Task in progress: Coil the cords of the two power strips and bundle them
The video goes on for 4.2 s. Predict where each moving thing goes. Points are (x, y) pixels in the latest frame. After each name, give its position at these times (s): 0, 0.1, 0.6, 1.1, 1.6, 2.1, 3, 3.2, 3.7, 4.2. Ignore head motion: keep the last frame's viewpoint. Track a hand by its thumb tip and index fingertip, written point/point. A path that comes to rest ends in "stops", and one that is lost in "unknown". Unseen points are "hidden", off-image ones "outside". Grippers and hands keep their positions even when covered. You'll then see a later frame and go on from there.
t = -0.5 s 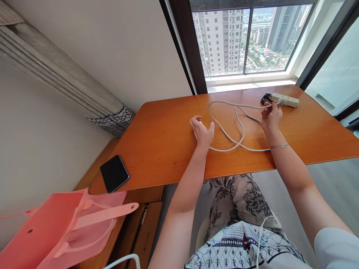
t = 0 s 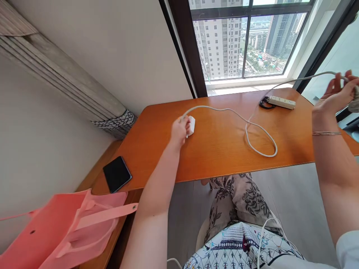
white power strip with light grey cord: (191, 126) (181, 124) (184, 121) (181, 119) (179, 119) (179, 119) (177, 119) (179, 119) stops
left hand: (188, 118)/(188, 124) (155, 105)/(155, 115) (194, 124)/(192, 131) (234, 136)/(233, 137) (194, 118)/(208, 123) (225, 123)/(229, 129) (175, 115)/(180, 109) (183, 112)/(185, 106) (224, 130)/(230, 120) (220, 127)/(221, 119)

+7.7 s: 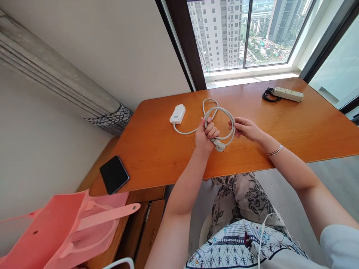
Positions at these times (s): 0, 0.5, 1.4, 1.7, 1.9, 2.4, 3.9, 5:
left hand: (201, 117)/(207, 123) (203, 113)/(212, 121) (219, 118)/(221, 133) (219, 119)/(223, 133) (220, 118)/(225, 131) (215, 117)/(212, 120) (225, 120)/(225, 129) (218, 117)/(220, 127)
right hand: (231, 125)/(228, 125) (233, 121)/(230, 123) (236, 118)/(233, 118) (237, 117)/(234, 119) (238, 116)/(235, 117) (236, 119)/(232, 118) (234, 122)/(230, 117) (238, 115)/(235, 117)

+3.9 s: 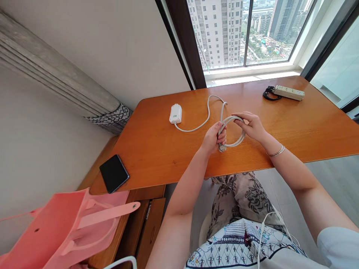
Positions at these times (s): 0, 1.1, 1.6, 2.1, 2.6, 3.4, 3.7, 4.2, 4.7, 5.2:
left hand: (224, 119)/(225, 128) (217, 115)/(219, 126) (219, 119)/(222, 127) (219, 122)/(225, 127) (213, 118)/(215, 122) (227, 129)/(223, 136) (224, 126)/(222, 133) (208, 118)/(211, 123) (198, 116)/(201, 121) (200, 117)/(202, 122)
right hand: (234, 121)/(230, 116) (238, 114)/(235, 116) (233, 117)/(232, 119) (234, 116)/(231, 116) (235, 116)/(230, 121) (236, 118)/(237, 104) (240, 113)/(241, 117) (236, 115)/(236, 120) (232, 124)/(228, 126) (234, 128)/(230, 126)

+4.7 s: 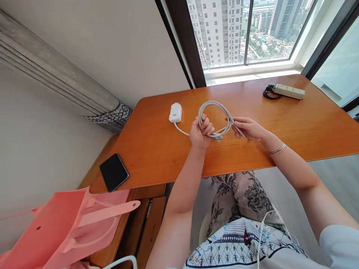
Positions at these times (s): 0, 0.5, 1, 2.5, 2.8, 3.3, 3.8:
left hand: (197, 115)/(201, 120) (199, 116)/(201, 121) (204, 117)/(204, 120) (201, 119)/(199, 122) (200, 118)/(199, 123) (202, 117)/(203, 125) (202, 112)/(209, 121)
right hand: (231, 124)/(227, 125) (234, 127)/(229, 125) (232, 127)/(230, 123) (227, 142)/(225, 142) (227, 128)/(225, 131) (226, 140)/(215, 140) (227, 146)/(215, 130)

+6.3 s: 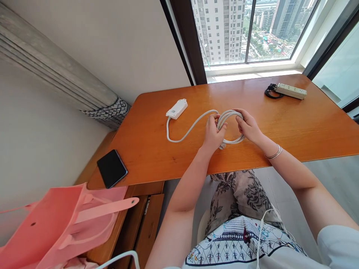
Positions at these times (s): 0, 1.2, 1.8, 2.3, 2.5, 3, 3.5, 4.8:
white power strip with light grey cord: (177, 109) (178, 109) (180, 110) (181, 110) (178, 109) (176, 109) (178, 113) (209, 144)
left hand: (228, 124)/(221, 118) (201, 120)/(213, 119) (184, 133)/(186, 131) (184, 131)/(192, 128) (192, 132)/(199, 131) (174, 131)/(181, 128) (178, 127)/(180, 125) (212, 118)/(214, 122)
right hand: (234, 116)/(230, 111) (251, 128)/(249, 125) (319, 94)/(311, 100) (348, 95)/outside (331, 107)/(331, 93) (309, 103)/(309, 110) (255, 126)/(253, 112) (225, 134)/(219, 129)

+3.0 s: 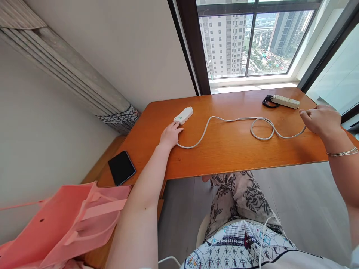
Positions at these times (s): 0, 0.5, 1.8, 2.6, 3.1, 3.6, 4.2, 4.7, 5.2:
white power strip with light grey cord: (183, 116) (185, 119) (212, 146) (218, 154) (225, 169) (229, 178) (228, 156) (223, 143) (224, 156)
left hand: (179, 136)/(186, 133) (184, 132)/(186, 129) (215, 121)/(216, 125) (229, 127)/(228, 129) (220, 114)/(221, 131) (221, 118)/(216, 135) (196, 103)/(219, 116) (204, 113)/(216, 117) (223, 118)/(232, 123)
right hand: (301, 112)/(302, 118) (253, 132)/(251, 119) (226, 138)/(221, 134) (235, 130)/(233, 117) (236, 114)/(231, 119) (239, 117)/(229, 123) (232, 144)/(228, 126) (239, 137)/(232, 130) (228, 145)/(225, 148)

